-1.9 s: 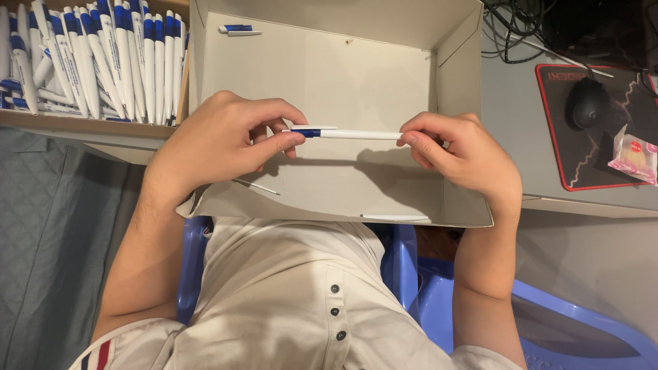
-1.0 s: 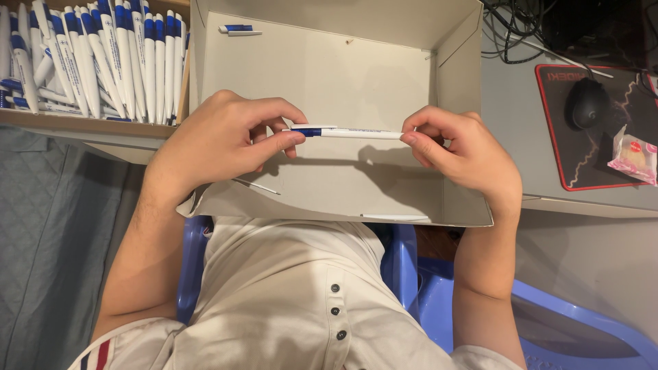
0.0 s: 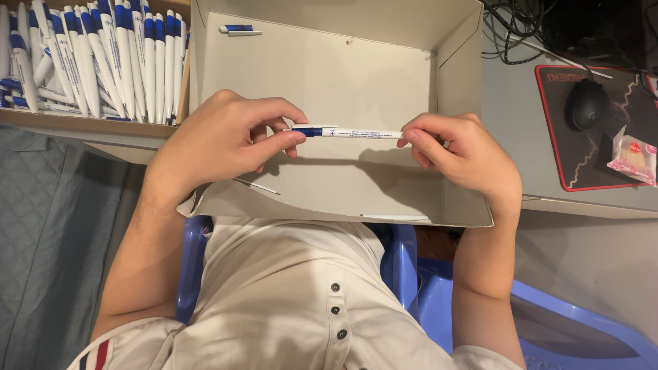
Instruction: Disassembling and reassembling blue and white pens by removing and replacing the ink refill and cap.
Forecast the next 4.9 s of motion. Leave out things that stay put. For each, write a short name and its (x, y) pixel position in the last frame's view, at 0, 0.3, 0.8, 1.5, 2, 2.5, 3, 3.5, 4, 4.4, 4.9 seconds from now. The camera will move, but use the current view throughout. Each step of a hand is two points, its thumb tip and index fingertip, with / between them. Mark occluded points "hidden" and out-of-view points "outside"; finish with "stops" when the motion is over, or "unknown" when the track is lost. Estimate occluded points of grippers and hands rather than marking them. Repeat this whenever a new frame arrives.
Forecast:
white pen barrel: (365, 134) (366, 134) (370, 129) (378, 117) (372, 124) (369, 131) (367, 138) (374, 126) (378, 121) (383, 114) (449, 64)
blue pen cap with white clip: (307, 131) (307, 129) (310, 128) (302, 112) (299, 103) (284, 103) (299, 117) (273, 104) (238, 103) (213, 104) (246, 135)
thin white ink refill: hidden hidden hidden hidden (323, 121) (318, 132) (318, 137) (309, 120) (292, 116) (279, 120) (280, 153)
left hand: (301, 136)/(301, 136) (300, 135)/(300, 135) (299, 135)/(301, 135) (295, 123)/(295, 113) (288, 120)/(299, 110) (307, 141)/(294, 119) (308, 135)/(294, 126) (277, 114)/(267, 106) (239, 108)/(220, 105) (216, 109)/(196, 110) (227, 135)/(221, 139)
right hand: (410, 133)/(406, 151) (405, 141)/(409, 144) (411, 134)/(416, 141) (419, 124)/(420, 133) (413, 129)/(417, 139) (411, 133)/(413, 142) (409, 138)/(410, 147) (417, 129)/(418, 141) (421, 124)/(422, 138) (426, 121)/(425, 133) (483, 92)/(468, 107)

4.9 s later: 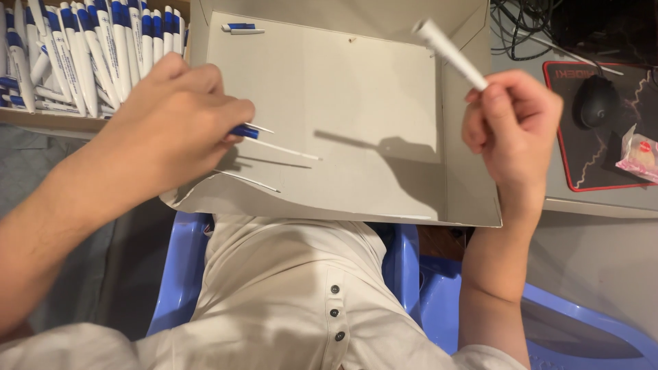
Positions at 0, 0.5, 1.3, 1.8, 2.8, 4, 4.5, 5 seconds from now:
white pen barrel: (454, 57) (462, 68) (403, 117) (396, 120) (393, 186) (390, 212) (396, 215) (406, 215)
blue pen cap with white clip: (245, 131) (257, 159) (308, 62) (304, 65) (398, 36) hidden hidden hidden
thin white ink refill: (280, 149) (268, 190) hidden hidden hidden (254, 214) (254, 214) hidden
left hand: (226, 131)/(220, 134) (238, 152)/(226, 162) (339, 127)/(294, 90) (330, 117)/(292, 90) (365, 60)/(369, 58) unknown
right hand: (489, 86)/(473, 101) (503, 91)/(485, 107) (454, 120)/(456, 134) (447, 121)/(450, 133) (427, 183)/(434, 182) (400, 208)/(409, 212) (407, 214)/(419, 220) (389, 226)/(385, 219)

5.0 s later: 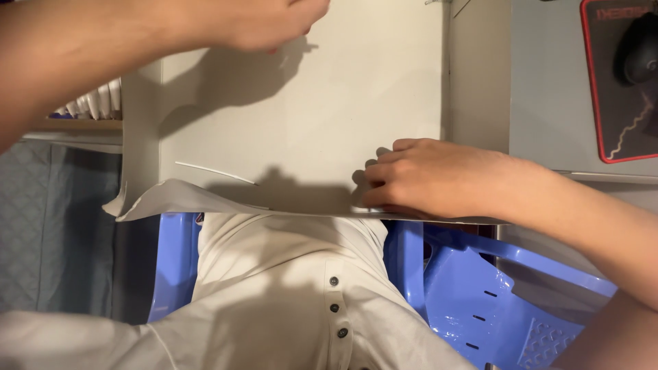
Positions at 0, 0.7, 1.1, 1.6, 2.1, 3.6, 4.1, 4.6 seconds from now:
white pen barrel: (391, 200) (405, 201) stops
blue pen cap with white clip: hidden (330, 39) (331, 58) (327, 73) (315, 68) hidden outside outside
left hand: outside/(285, 29) (306, 37)/(327, 35) (310, 57)/(309, 47) (316, 63)/(296, 64) (270, 56)/(269, 57) unknown
right hand: (376, 212)/(373, 204) (364, 114)/(348, 87) (333, 83)/(324, 75) (327, 89)/(324, 98) (327, 95)/(327, 105) unknown

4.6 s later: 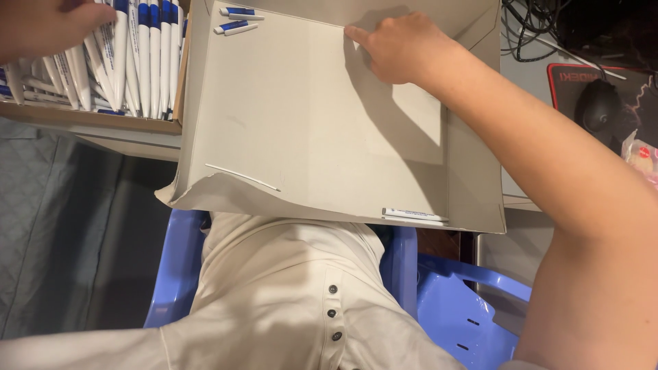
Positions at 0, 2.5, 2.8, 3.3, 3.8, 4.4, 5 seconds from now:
blue and white pen: hidden outside (337, 97) (358, 123) (369, 114) (370, 108) (368, 108)
left hand: (113, 9)/(70, 19) (189, 5)/outside (313, 99)/(293, 82) (304, 125)/(306, 117) (317, 123)/(324, 114) (317, 113)/(325, 97) (318, 115)/(324, 102)
right hand: (379, 51)/(352, 32) (410, 99)/(399, 72) (382, 123)/(371, 114) (411, 138)/(398, 124) (429, 114)/(419, 123) (423, 115)/(417, 125) (428, 108)/(428, 145)

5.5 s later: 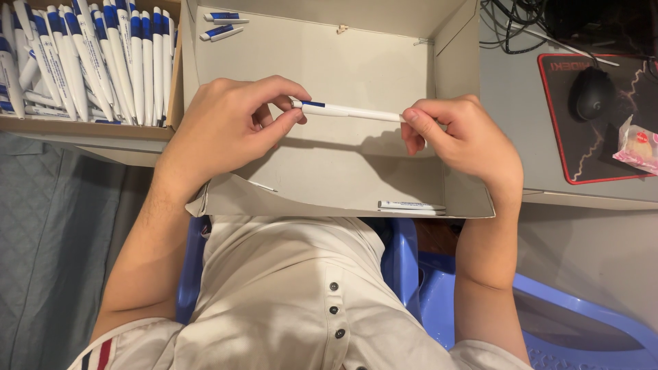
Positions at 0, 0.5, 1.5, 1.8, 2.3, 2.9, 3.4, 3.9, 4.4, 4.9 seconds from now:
blue and white pen: (350, 111) (346, 114) (344, 116) (345, 135) (350, 122) stops
left hand: (296, 114)/(301, 107) (292, 114)/(299, 109) (293, 116)/(300, 111) (289, 113)/(293, 131) (308, 132)/(302, 125) (307, 125)/(302, 131) (303, 131)/(300, 120) (306, 129)/(302, 122) (302, 120)/(297, 135) (307, 120)/(296, 133)
right hand: (406, 113)/(415, 148) (403, 119)/(412, 150) (402, 122)/(409, 147) (400, 126)/(410, 152) (406, 113)/(418, 150) (407, 116)/(418, 149) (407, 114)/(416, 148) (408, 116)/(413, 144) (402, 122)/(407, 134) (403, 120)/(407, 135)

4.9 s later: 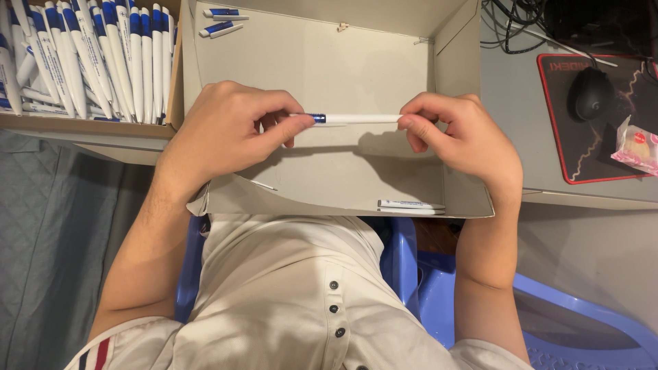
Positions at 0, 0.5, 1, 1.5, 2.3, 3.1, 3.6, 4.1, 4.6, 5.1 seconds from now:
left hand: (307, 119)/(296, 132) (308, 126)/(302, 122) (305, 121)/(299, 127) (298, 114)/(297, 139) (308, 132)/(304, 121) (307, 124)/(303, 122) (304, 121)/(303, 127) (306, 138)/(308, 115) (309, 132)/(306, 120) (306, 124)/(305, 126)
right hand: (403, 119)/(407, 134) (408, 112)/(416, 146) (405, 119)/(406, 137) (402, 124)/(406, 133) (409, 112)/(411, 139) (402, 122)/(407, 129) (401, 123)/(406, 126) (404, 120)/(408, 135) (408, 110)/(420, 146) (403, 121)/(407, 134)

